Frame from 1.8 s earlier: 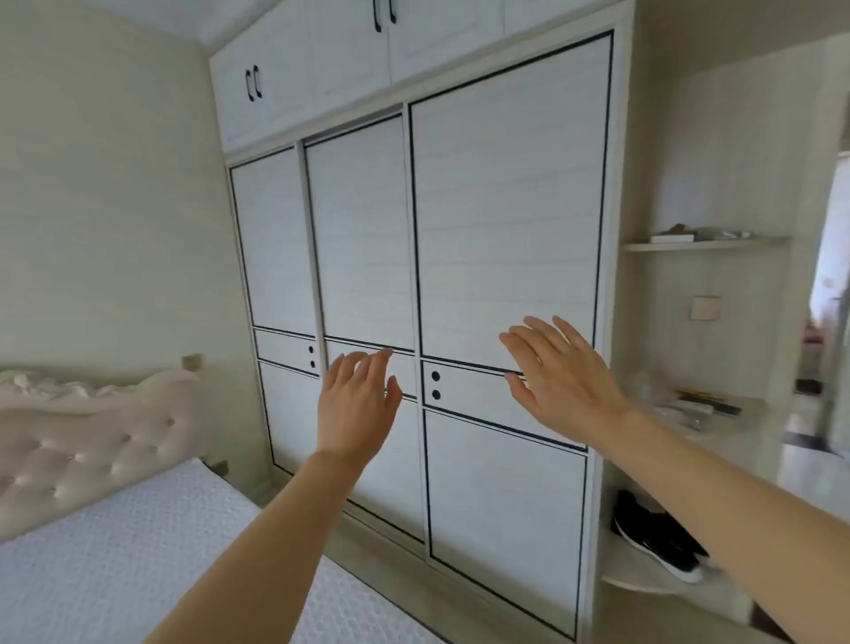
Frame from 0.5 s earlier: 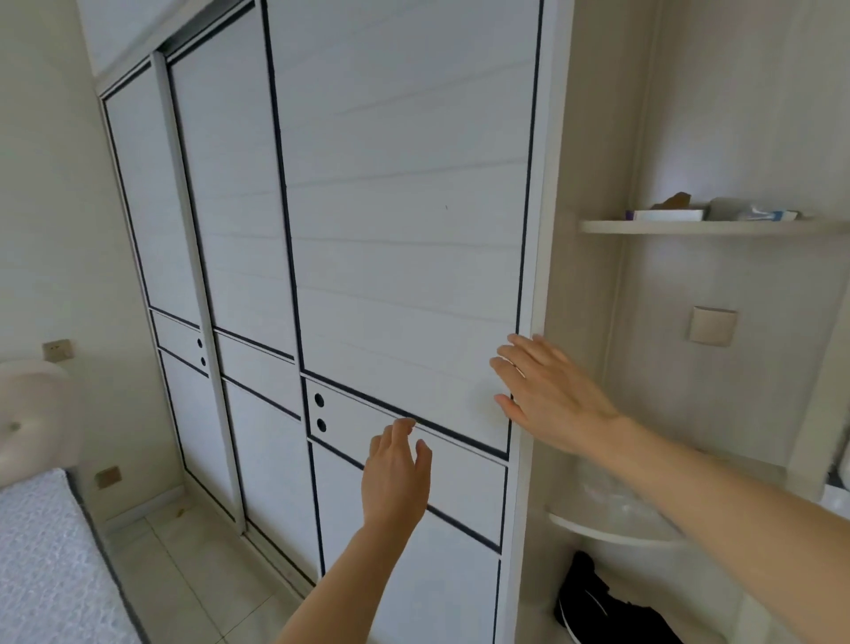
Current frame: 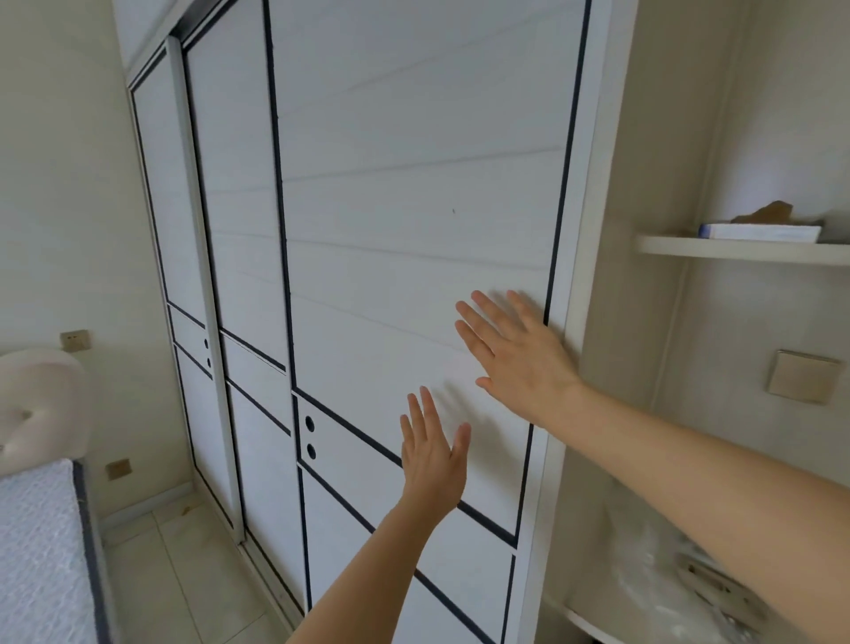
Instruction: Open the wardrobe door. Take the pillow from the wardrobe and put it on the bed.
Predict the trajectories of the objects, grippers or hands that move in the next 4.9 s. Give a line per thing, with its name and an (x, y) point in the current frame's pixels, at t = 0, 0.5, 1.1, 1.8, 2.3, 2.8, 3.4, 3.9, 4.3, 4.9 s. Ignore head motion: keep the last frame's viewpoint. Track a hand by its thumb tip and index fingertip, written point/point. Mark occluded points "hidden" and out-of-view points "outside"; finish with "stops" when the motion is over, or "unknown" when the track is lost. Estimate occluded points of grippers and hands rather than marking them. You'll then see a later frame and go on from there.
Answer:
white sliding wardrobe door with black trim: (396, 388) (389, 393) (366, 381) (308, 350) (277, 335) (257, 323) (248, 317) (299, 355) stops
left hand: (463, 420)/(422, 388) (475, 388)/(434, 372) (428, 370)/(396, 354) (350, 340)/(329, 332) (311, 324)/(294, 317) (285, 316)/(273, 308) (276, 312)/(263, 304) (271, 312)/(262, 304) (294, 311)/(295, 298) (409, 376)/(412, 348)
right hand: (471, 372)/(457, 310) (474, 369)/(456, 311) (424, 357)/(407, 299) (345, 324)/(331, 285) (308, 312)/(292, 276) (280, 304)/(266, 271) (272, 298)/(260, 268) (263, 282)/(266, 278) (338, 297)/(336, 290) (431, 369)/(441, 354)

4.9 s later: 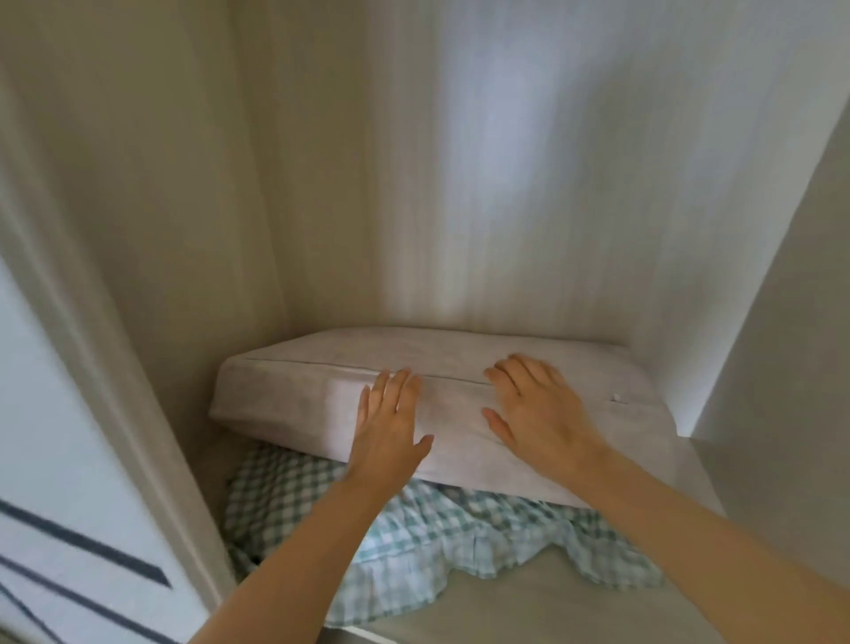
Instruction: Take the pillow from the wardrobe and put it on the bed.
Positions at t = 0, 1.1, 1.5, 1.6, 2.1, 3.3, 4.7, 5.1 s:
pink pillow with gray quilted panel: (452, 412) (463, 403) (472, 386) (476, 367) (587, 335) outside hidden hidden
left hand: (433, 431)/(417, 373) (427, 387)/(417, 385) (436, 342)/(435, 342) (446, 320)/(446, 322) (483, 236)/(485, 221) (548, 550)/(449, 472) unknown
right hand: (492, 417)/(498, 380) (450, 391)/(461, 379) (484, 339)/(471, 336) (497, 318)/(485, 318) (661, 244)/(643, 260) unknown

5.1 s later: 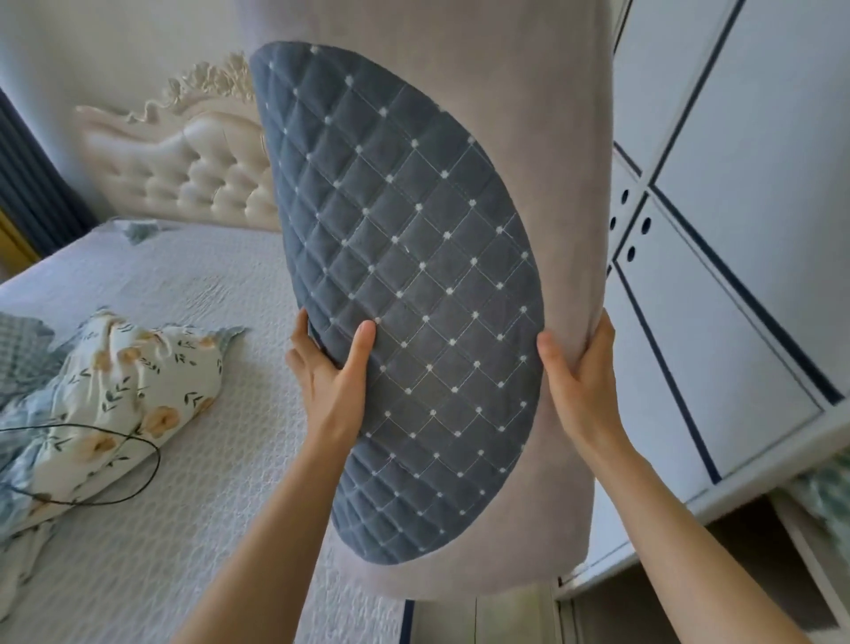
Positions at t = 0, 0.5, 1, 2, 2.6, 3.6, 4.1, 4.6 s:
pink pillow with gray quilted panel: (445, 305) (442, 269) (457, 218) (403, 206) (379, 238) (368, 255) (358, 242) (358, 243)
left hand: (368, 321)/(305, 303) (409, 277)/(351, 275) (440, 224)/(394, 228) (388, 209)/(356, 223) (366, 242)/(343, 261) (374, 266)/(362, 293) (369, 256)/(352, 278) (370, 259)/(357, 282)
right hand: (541, 332)/(588, 294) (497, 262)/(537, 238) (493, 200)/(514, 180) (405, 182)/(407, 167) (374, 220)/(366, 211) (396, 244)/(403, 243) (400, 237)/(395, 229) (406, 242)/(416, 254)

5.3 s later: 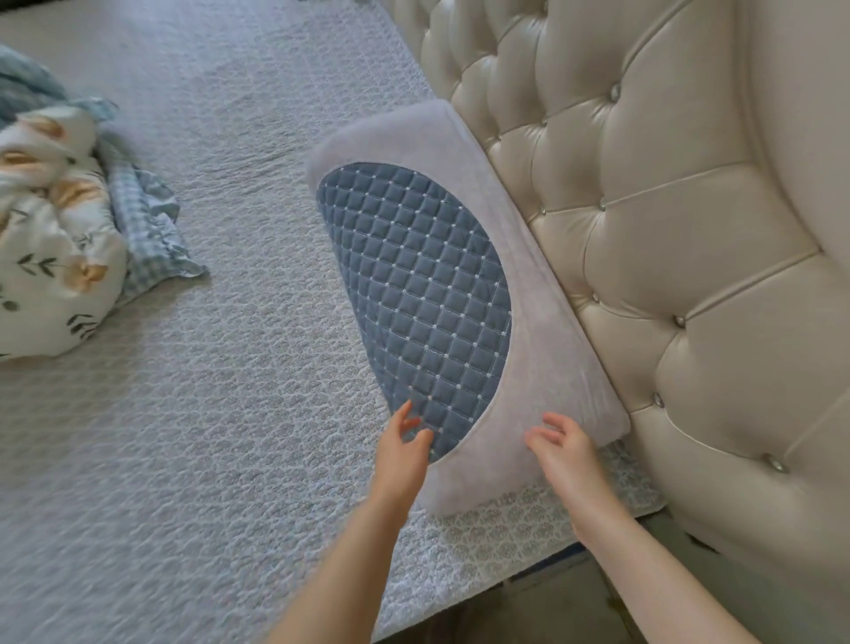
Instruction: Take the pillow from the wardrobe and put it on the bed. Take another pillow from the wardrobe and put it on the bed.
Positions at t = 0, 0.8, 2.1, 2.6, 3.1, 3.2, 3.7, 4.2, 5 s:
left hand: (427, 431)/(410, 400) outside unknown
right hand: (525, 432)/(537, 412) outside unknown

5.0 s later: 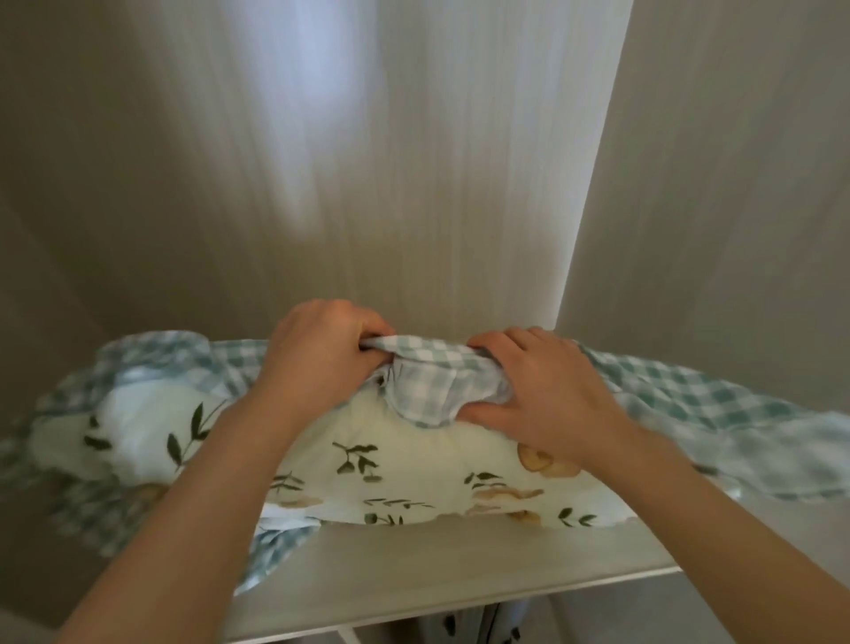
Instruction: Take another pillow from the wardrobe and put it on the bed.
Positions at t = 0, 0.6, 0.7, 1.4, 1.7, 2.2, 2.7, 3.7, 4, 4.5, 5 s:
floral pillow with green checkered back: (405, 445) (436, 424) (441, 429) (434, 518) (433, 531) (438, 537) (490, 548) hidden hidden hidden hidden
left hand: (388, 346)/(396, 338) (393, 432)/(381, 352) (413, 432)/(384, 351) (397, 486)/(372, 448) (384, 519)/(297, 500) (384, 520)/(307, 537) (437, 508)/(354, 500) unknown
right hand: (449, 406)/(469, 347) (452, 312)/(487, 331) (458, 310)/(495, 335) (511, 427)/(513, 418) (455, 442)/(473, 415) (459, 449)/(475, 412) (513, 436)/(516, 407) unknown

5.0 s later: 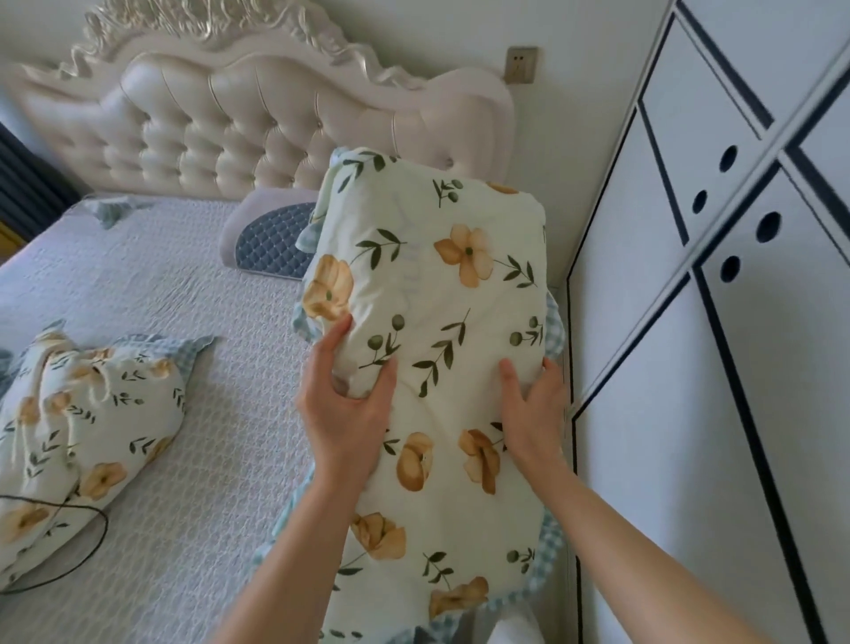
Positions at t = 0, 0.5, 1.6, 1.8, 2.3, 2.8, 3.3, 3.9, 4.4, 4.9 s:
floral pillow with green checkered back: (428, 398) (466, 277) (387, 174) (383, 165) (343, 160) (340, 176) (333, 177) (316, 177) (319, 176) (328, 157)
left hand: (394, 358)/(349, 316) (438, 248)/(380, 215) (368, 167)/(352, 142) (368, 168)/(357, 143) (342, 165)/(343, 150) (331, 192)/(308, 187) (332, 204)/(306, 226) (343, 202)/(317, 232) (354, 213)/(333, 234) (362, 228)/(359, 229)
right hand: (506, 359)/(543, 352) (498, 249)/(532, 243) (404, 169)/(404, 142) (385, 153)/(364, 117) (367, 157)/(363, 148) (366, 172)/(374, 167) (362, 171)/(370, 168) (355, 174)/(348, 162) (367, 177)/(360, 161) (362, 192)/(351, 193)

